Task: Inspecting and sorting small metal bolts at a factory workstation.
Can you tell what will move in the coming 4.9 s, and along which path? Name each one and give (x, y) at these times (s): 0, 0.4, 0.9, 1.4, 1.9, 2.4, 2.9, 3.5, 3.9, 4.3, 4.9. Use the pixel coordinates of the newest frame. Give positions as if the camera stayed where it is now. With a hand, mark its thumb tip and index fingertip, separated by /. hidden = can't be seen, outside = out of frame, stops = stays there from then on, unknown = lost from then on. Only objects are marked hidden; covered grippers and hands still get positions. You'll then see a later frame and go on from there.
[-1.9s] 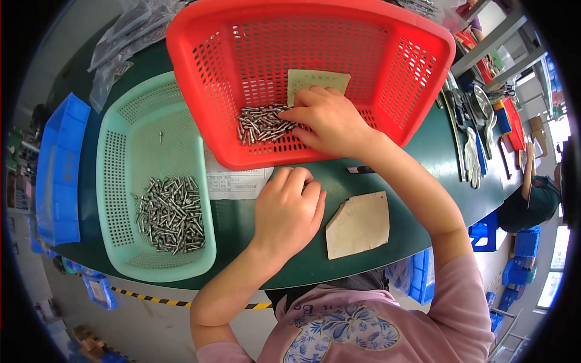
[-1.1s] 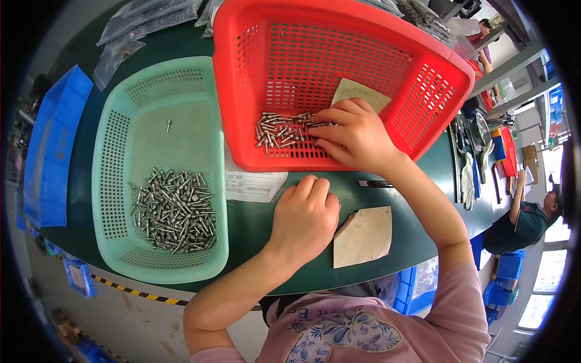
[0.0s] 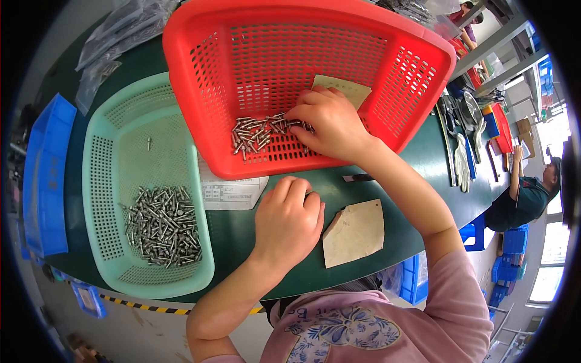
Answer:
small bunch of steel bolts: hidden hidden hidden (317, 168) (337, 188) (352, 178) (345, 175) (346, 195) (347, 223) stops
left hand: (317, 207)/(312, 203) (312, 204)/(309, 198) (286, 151)/(276, 149) (308, 171)/(307, 169) (326, 189)/(330, 190) (295, 154)/(296, 147) (306, 152)/(302, 150) (324, 197)/(332, 198) (331, 212)/(361, 201) (335, 218)/(362, 209) (332, 219)/(360, 206)
right hand: (298, 126)/(292, 117) (312, 123)/(311, 117) (330, 177)/(335, 170) (328, 179)/(331, 172) (338, 196)/(347, 164) (345, 187)/(350, 161) (340, 184)/(348, 159) (340, 204)/(346, 176) (341, 230)/(338, 206) (341, 243)/(332, 214) (339, 237)/(332, 211)

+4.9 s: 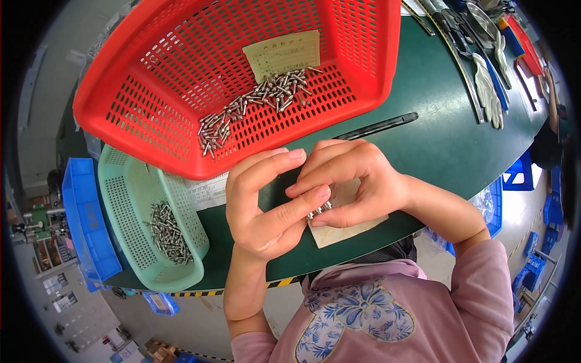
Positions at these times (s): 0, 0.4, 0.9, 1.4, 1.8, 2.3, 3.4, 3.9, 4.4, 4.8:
small bunch of steel bolts: (320, 210) (320, 209) (311, 200) (302, 186) (301, 184) (300, 184) (320, 190) (318, 197) (313, 197) (321, 206)
left hand: (309, 199)/(326, 186) (312, 197)/(327, 185) (314, 198)/(321, 181) (315, 196)/(316, 177) (312, 195)/(313, 175) (312, 192)/(313, 173) (291, 177)/(282, 145) (310, 203)/(325, 178) (322, 205)/(332, 188) (327, 206)/(335, 184)
right hand: (318, 220)/(296, 195) (318, 220)/(296, 195) (316, 220)/(300, 193) (314, 215)/(306, 191) (314, 213)/(304, 193) (314, 214)/(306, 193) (314, 199)/(305, 170) (318, 197)/(305, 180) (312, 193)/(297, 163) (316, 190)/(304, 144)

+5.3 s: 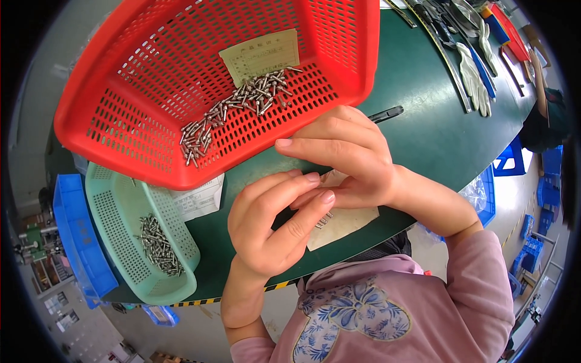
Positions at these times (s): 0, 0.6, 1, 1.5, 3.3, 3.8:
small bunch of steel bolts: (323, 220) (160, 240) hidden hidden hidden hidden
small bunch of steel bolts: hidden hidden hidden hidden (272, 167) (242, 172)
left hand: (312, 205)/(332, 189) (164, 240)/(156, 228) (187, 225)/(168, 210) (273, 173)/(301, 160) (262, 170)/(278, 161) (233, 177)/(242, 169)
right hand: (297, 190)/(285, 143) (310, 142)/(296, 124) (281, 108)/(268, 105) (309, 179)/(296, 178) (288, 176)/(278, 165) (265, 120)/(273, 113)

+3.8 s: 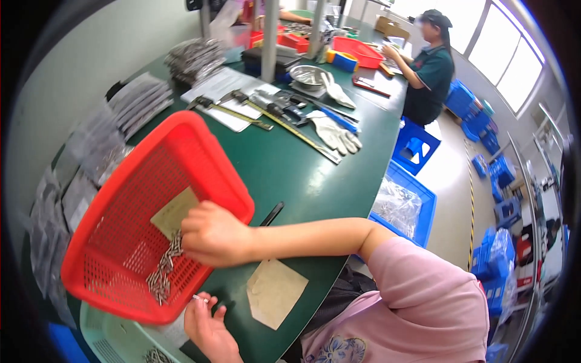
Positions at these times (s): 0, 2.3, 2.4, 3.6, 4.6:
small bunch of steel bolts: (200, 299) (238, 292) (236, 293) (249, 315) (227, 308)
left hand: (195, 304)/(199, 296) (211, 297)/(231, 290) (209, 299)/(228, 290) (247, 313)/(240, 302) (237, 311)/(229, 299)
right hand: (197, 256)/(199, 250) (237, 304)/(218, 285) (236, 303)/(218, 284) (256, 329)/(232, 314) (254, 325)/(240, 313)

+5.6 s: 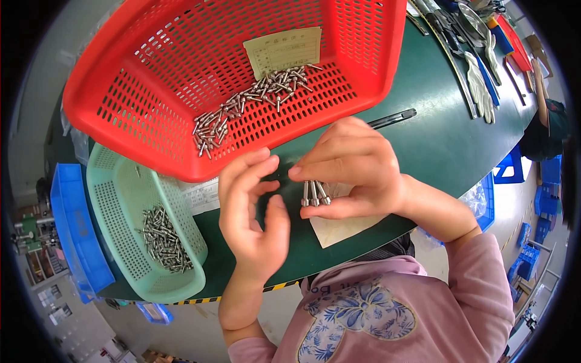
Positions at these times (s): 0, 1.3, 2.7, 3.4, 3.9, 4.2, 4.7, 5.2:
small bunch of steel bolts: (314, 194) (309, 201) (327, 216) (164, 251) hidden hidden hidden hidden
left hand: (275, 196)/(270, 160) (310, 213)/(318, 210) (316, 201)/(323, 189) (160, 248)/(150, 233) (227, 195)/(218, 174) (229, 132)/(239, 120) (204, 143)/(214, 131) (216, 158)/(223, 146)
right hand: (310, 204)/(301, 175) (306, 207)/(292, 186) (309, 192)/(289, 157) (311, 152)/(321, 149) (302, 92)/(303, 83) (252, 145)/(264, 133) (259, 103)/(261, 97) (248, 151)/(256, 130)

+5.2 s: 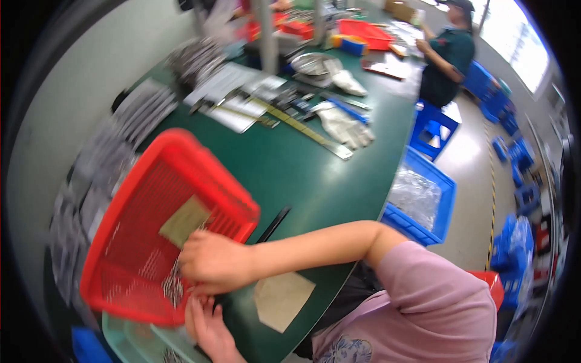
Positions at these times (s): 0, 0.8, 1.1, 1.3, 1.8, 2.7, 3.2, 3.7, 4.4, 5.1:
small bunch of steel bolts: hidden (218, 284) (213, 286) (215, 284) (206, 286) (233, 287) (245, 297) (249, 296) (256, 308) (257, 314)
left hand: (188, 302)/(191, 292) (222, 289)/(227, 278) (215, 288)/(219, 278) (217, 287)/(221, 277) (204, 288)/(212, 278) (227, 292)/(235, 283) (240, 298)/(249, 293) (233, 301)/(250, 293) (247, 306)/(243, 298) (249, 309)/(245, 303)
right hand: (202, 292)/(199, 277) (231, 286)/(207, 282) (197, 275)/(191, 268) (193, 273)/(190, 266) (211, 279)/(210, 273) (242, 288)/(218, 285) (252, 305)/(228, 288) (252, 300)/(233, 290) (258, 316)/(239, 302) (263, 326)/(240, 313)

